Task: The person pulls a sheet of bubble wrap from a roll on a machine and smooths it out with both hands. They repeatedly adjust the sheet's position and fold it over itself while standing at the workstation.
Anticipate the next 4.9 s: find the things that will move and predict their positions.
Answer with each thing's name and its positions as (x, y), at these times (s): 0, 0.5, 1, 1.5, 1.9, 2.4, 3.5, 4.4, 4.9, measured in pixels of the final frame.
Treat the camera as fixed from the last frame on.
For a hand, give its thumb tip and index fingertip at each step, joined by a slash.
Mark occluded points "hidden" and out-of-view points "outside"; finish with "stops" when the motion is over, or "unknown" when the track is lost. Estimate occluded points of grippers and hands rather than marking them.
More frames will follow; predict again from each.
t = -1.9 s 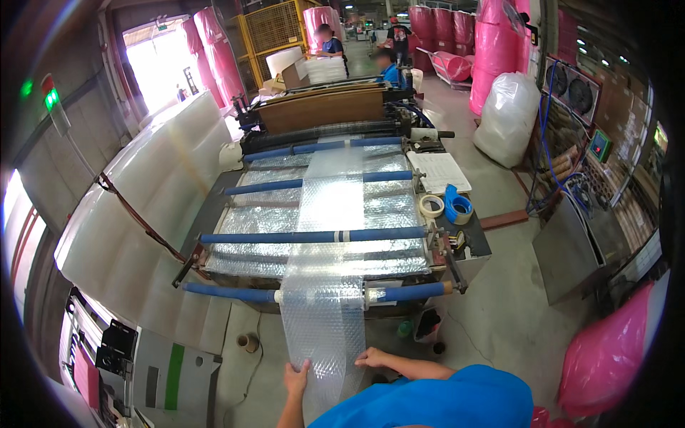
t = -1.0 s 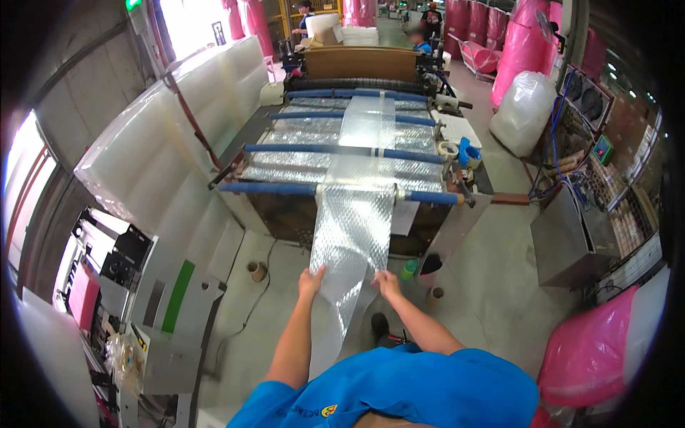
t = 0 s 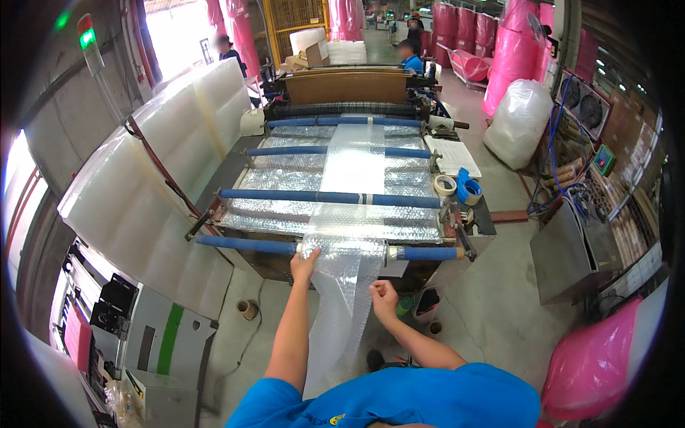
long clear bubble wrap sheet: (345, 273) (343, 274) (345, 278) (341, 296) (338, 298) (342, 288) (341, 286) (332, 308) (334, 307)
left hand: (318, 248)/(310, 253) (328, 304)/(321, 300) (334, 321)/(323, 316) (318, 341)/(303, 341) (322, 345)/(301, 345) (327, 328)/(307, 326) (327, 317)/(311, 314) (311, 353)/(289, 345) (299, 348)/(294, 346)
right hand: (373, 286)/(374, 286) (329, 306)/(318, 310) (333, 332)/(321, 343) (372, 330)/(377, 336) (364, 340)/(362, 342) (367, 321)/(365, 321) (361, 321)/(358, 320) (355, 356)/(352, 355) (361, 359)/(359, 360)

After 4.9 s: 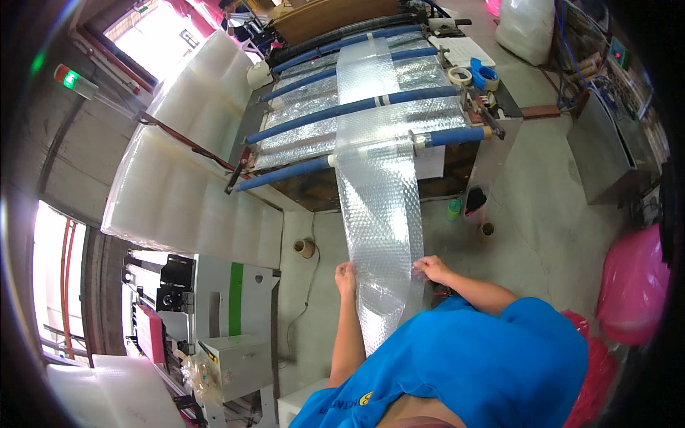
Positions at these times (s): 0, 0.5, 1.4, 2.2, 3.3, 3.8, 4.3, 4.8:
long clear bubble wrap sheet: (380, 214) (380, 196) (382, 188) (379, 210) (387, 194) (378, 176) (381, 200) (383, 216)
left hand: (355, 264)/(349, 264) (353, 225)/(353, 229) (373, 205)/(357, 203) (339, 235)/(341, 239) (360, 228)/(360, 236) (350, 186)/(349, 199) (372, 234)/(357, 243) (364, 256)/(350, 260)
right hand: (416, 264)/(415, 266) (416, 232)/(415, 237) (406, 228)/(405, 232) (415, 224)/(411, 231) (417, 222)/(420, 228) (407, 170)/(407, 179) (410, 231)/(411, 236) (416, 245)/(416, 251)

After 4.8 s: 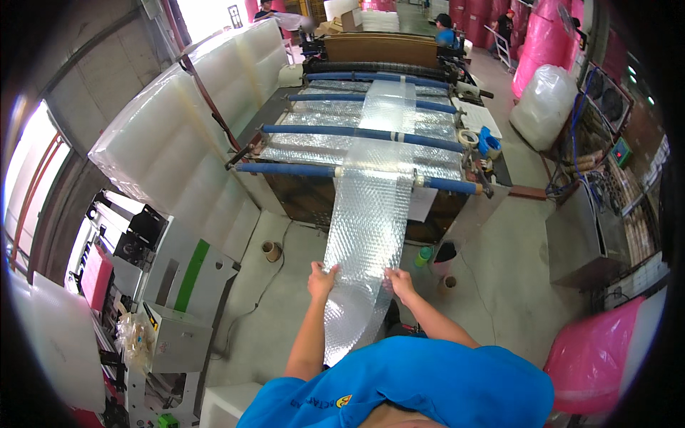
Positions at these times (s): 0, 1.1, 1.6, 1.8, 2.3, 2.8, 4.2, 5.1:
long clear bubble wrap sheet: (365, 235) (368, 228) (371, 210) (369, 201) (372, 203) (368, 220) (369, 234) (371, 205)
left hand: (337, 267)/(322, 267) (326, 263)/(325, 269) (331, 231)/(330, 237) (333, 204)/(334, 212) (361, 224)/(349, 224) (350, 258)/(330, 255) (335, 271)/(326, 278) (353, 212)/(337, 216)
right hand: (388, 270)/(386, 276) (389, 274)/(387, 279) (394, 244)/(393, 248) (398, 217)/(395, 223) (392, 248)/(390, 252) (396, 248)/(393, 253) (389, 287)/(389, 293) (398, 222)/(397, 225)

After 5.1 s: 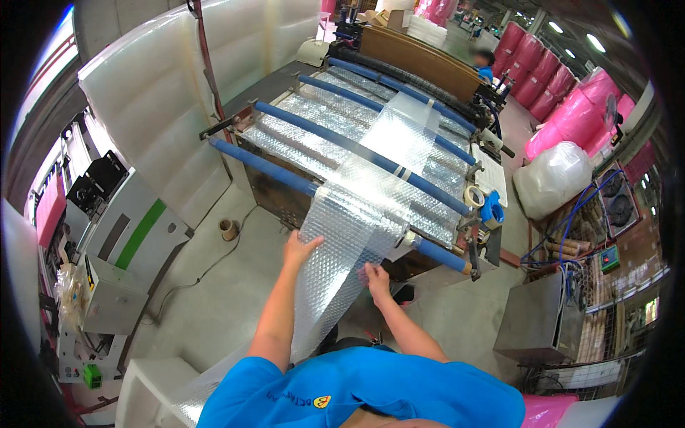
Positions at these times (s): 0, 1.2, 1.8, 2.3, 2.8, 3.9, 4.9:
long clear bubble wrap sheet: (345, 238) (320, 284) (332, 266) (339, 253) (347, 241) (323, 272) (327, 265)
left hand: (322, 241)/(303, 236) (278, 312)/(270, 299) (286, 309)/(273, 301) (301, 284)/(289, 283) (327, 233)/(313, 230) (280, 313)/(267, 298) (268, 312)/(264, 310)
right hand: (367, 266)/(364, 268) (342, 325)/(338, 326) (335, 323)/(334, 326) (347, 301)/(346, 305) (379, 250)/(374, 255) (330, 327)/(327, 328) (329, 326)/(327, 331)

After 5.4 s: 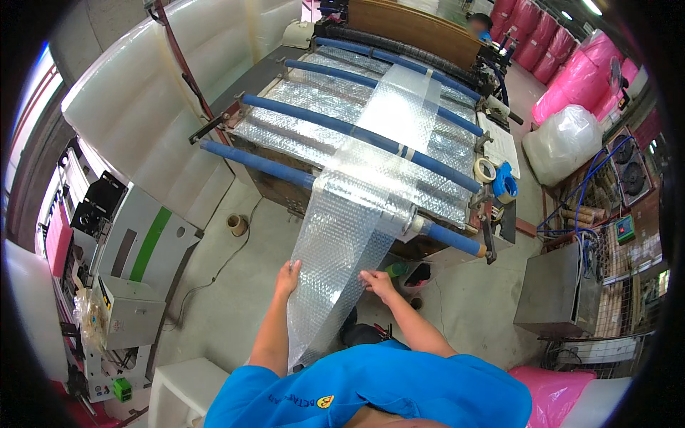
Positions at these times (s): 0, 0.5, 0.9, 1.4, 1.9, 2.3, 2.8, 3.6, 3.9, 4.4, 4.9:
long clear bubble wrap sheet: (345, 235) (347, 228) (338, 251) (330, 267) (334, 255) (341, 244) (344, 233) (344, 219) (344, 219) (342, 224) (338, 231)
left hand: (299, 263)/(291, 263) (313, 237)/(304, 240) (302, 287)/(287, 282) (280, 279)/(272, 275) (285, 279)/(278, 278) (292, 273)/(286, 279) (303, 245)/(297, 250) (313, 203)/(307, 212) (316, 211)/(305, 217) (320, 251)/(300, 238) (310, 269)/(293, 263)
right hand: (363, 273)/(360, 277) (377, 251)/(370, 255) (349, 314)/(345, 318) (346, 322)/(341, 324) (347, 316)/(343, 320) (347, 310)/(344, 314) (356, 282)/(358, 285) (375, 236)/(371, 239) (378, 239)/(372, 244) (360, 262)/(358, 261) (351, 282)/(349, 283)

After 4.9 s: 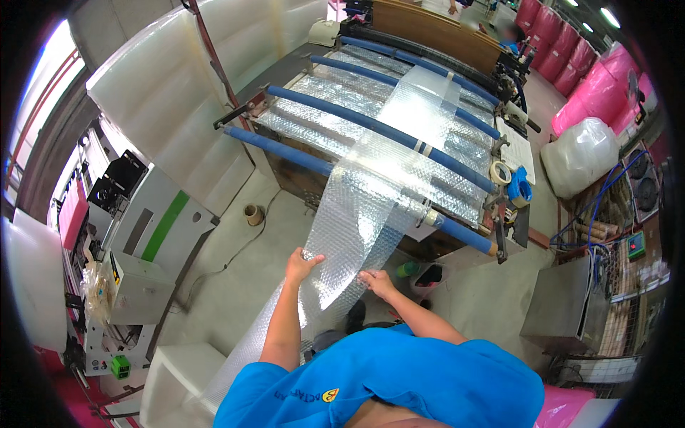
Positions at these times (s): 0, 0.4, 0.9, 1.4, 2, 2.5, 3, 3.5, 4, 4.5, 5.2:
long clear bubble wrap sheet: (353, 223) (353, 224) (360, 218) (366, 210) (342, 242) (337, 265) (348, 252) (343, 247) (354, 231) (353, 238) (349, 244)
left hand: (323, 258)/(306, 252) (305, 254)/(299, 254) (314, 226)/(312, 230) (339, 210)/(321, 205) (297, 284)/(281, 280) (276, 286)/(269, 283) (288, 286)/(283, 287) (283, 291)/(277, 289) (306, 247)/(299, 250) (312, 269)/(293, 261) (304, 284)/(287, 276)
right hand: (362, 274)/(359, 276) (363, 280)/(358, 284) (379, 251)/(374, 255) (384, 243)/(379, 243) (343, 298)/(341, 300) (345, 319)/(341, 322) (349, 318)/(347, 318) (338, 325)/(337, 326) (368, 279)/(363, 283) (368, 282)/(364, 283) (349, 303)/(348, 303)

